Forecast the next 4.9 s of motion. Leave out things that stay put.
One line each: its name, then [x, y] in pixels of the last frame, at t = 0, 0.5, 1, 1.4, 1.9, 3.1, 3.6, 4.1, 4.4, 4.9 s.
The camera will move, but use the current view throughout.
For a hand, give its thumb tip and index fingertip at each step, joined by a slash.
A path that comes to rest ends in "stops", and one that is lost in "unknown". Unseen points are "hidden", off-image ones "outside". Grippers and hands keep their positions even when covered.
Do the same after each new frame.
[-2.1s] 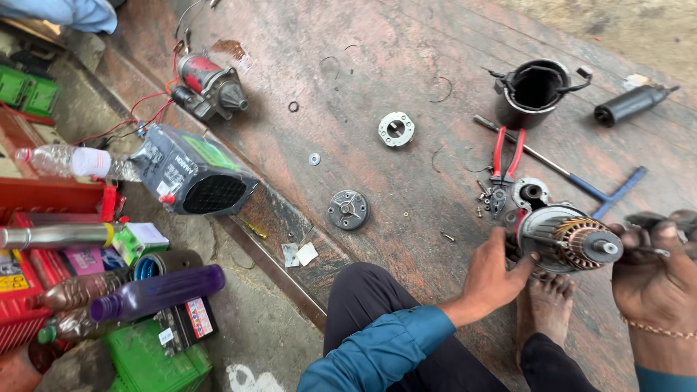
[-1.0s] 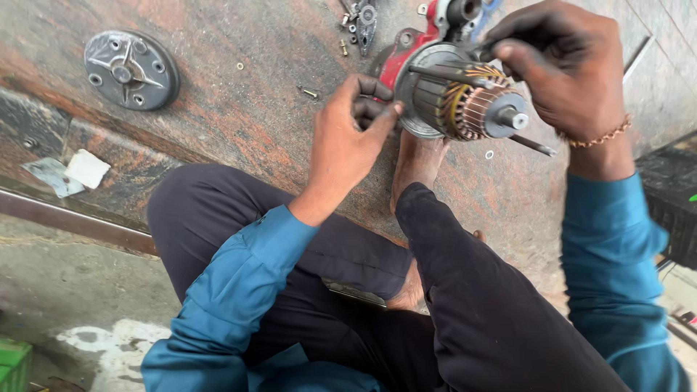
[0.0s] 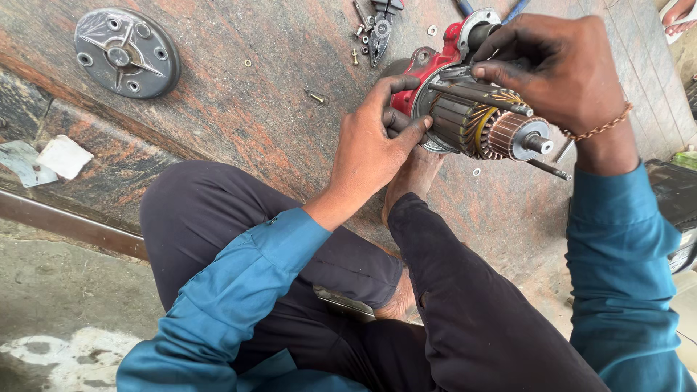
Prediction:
small flat metal blade: [457, 72] [448, 70] [432, 78] [436, 72] [466, 61] hidden hidden hidden [491, 240] [411, 127]
left hand: [427, 124]/[414, 83] [431, 122]/[416, 85] [418, 108]/[415, 88] [417, 113]/[410, 84] [420, 114]/[412, 81] [417, 124]/[411, 83] [409, 115]/[404, 80] [412, 122]/[403, 81] [415, 129]/[402, 82] [397, 127]/[411, 62]
right hand: [482, 74]/[489, 57] [479, 52]/[477, 43] [449, 51]/[448, 43] [461, 48]/[453, 38] [493, 68]/[492, 55] [481, 69]/[467, 56] [458, 78]/[433, 64] unknown

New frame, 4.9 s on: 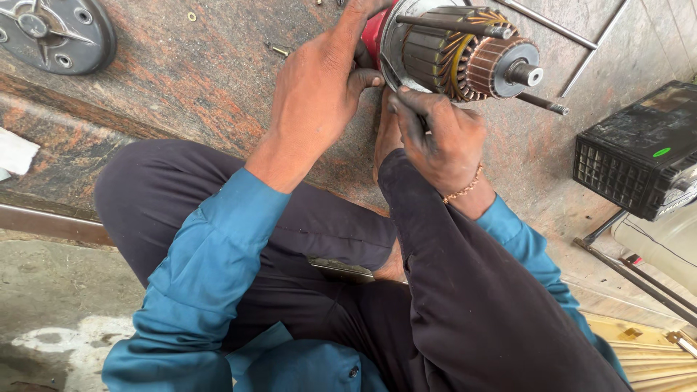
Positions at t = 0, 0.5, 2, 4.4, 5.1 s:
starter motor armature with red drive housing: [441, 52] [438, 46] [433, 43] [447, 32] [439, 33]
left hand: [375, 75]/outside [372, 64]/outside [373, 63]/outside [400, 12]/outside [392, 9]/outside
right hand: [397, 105]/[408, 96] [406, 118]/[405, 75] [446, 131]/[408, 99] [447, 109]/[414, 62] [476, 98]/[423, 78]

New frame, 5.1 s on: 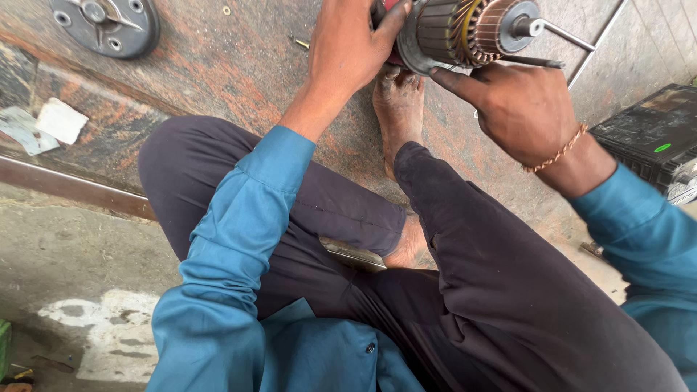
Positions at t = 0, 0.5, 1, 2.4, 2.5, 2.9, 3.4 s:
starter motor armature with red drive housing: [446, 29] [439, 32] [438, 32] [395, 19] [391, 20] [379, 13] [377, 1]
small flat metal blade: hidden [464, 71] hidden [469, 112] [467, 109] [476, 110] [488, 110]
left hand: [405, 7]/outside [398, 12]/outside [397, 8]/outside [363, 24]/outside [359, 22]/outside [343, 19]/outside outside
right hand: [482, 86]/[432, 67] [483, 98]/[444, 77] [495, 85]/[446, 70] [481, 104]/[490, 81] [470, 95]/[486, 70] [448, 109]/[468, 92] [436, 89]/[447, 70]

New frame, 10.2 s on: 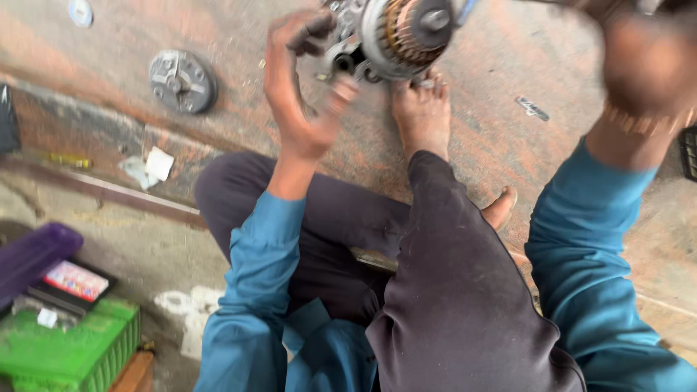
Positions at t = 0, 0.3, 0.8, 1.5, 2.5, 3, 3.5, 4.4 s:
black cylindrical field coil housing: [643, 9] [450, 78] [469, 107] [437, 45] [455, 33] [433, 28] [422, 29] [407, 29]
left hand: [348, 88]/[320, 20] [374, 52]/outside [387, 102]/outside [370, 87]/outside [413, 119]/[394, 11] [408, 107]/[398, 15] [402, 96]/[390, 16] [374, 97]/[348, 22]
right hand: [568, 77]/outside [503, 168]/[605, 59] [459, 155]/[586, 47] [429, 136]/[559, 28] [434, 124]/outside [419, 115]/outside [403, 107]/[466, 4] [387, 111]/[468, 4]

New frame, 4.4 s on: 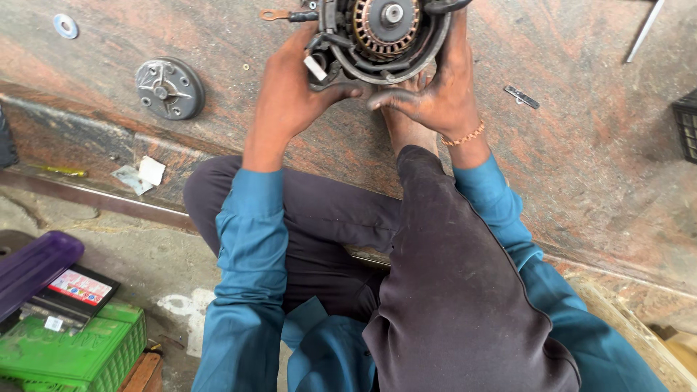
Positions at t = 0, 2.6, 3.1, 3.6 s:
left hand: [359, 94]/[327, 20] [338, 80]/[324, 42] [338, 78]/[323, 47] [347, 93]/[320, 36]

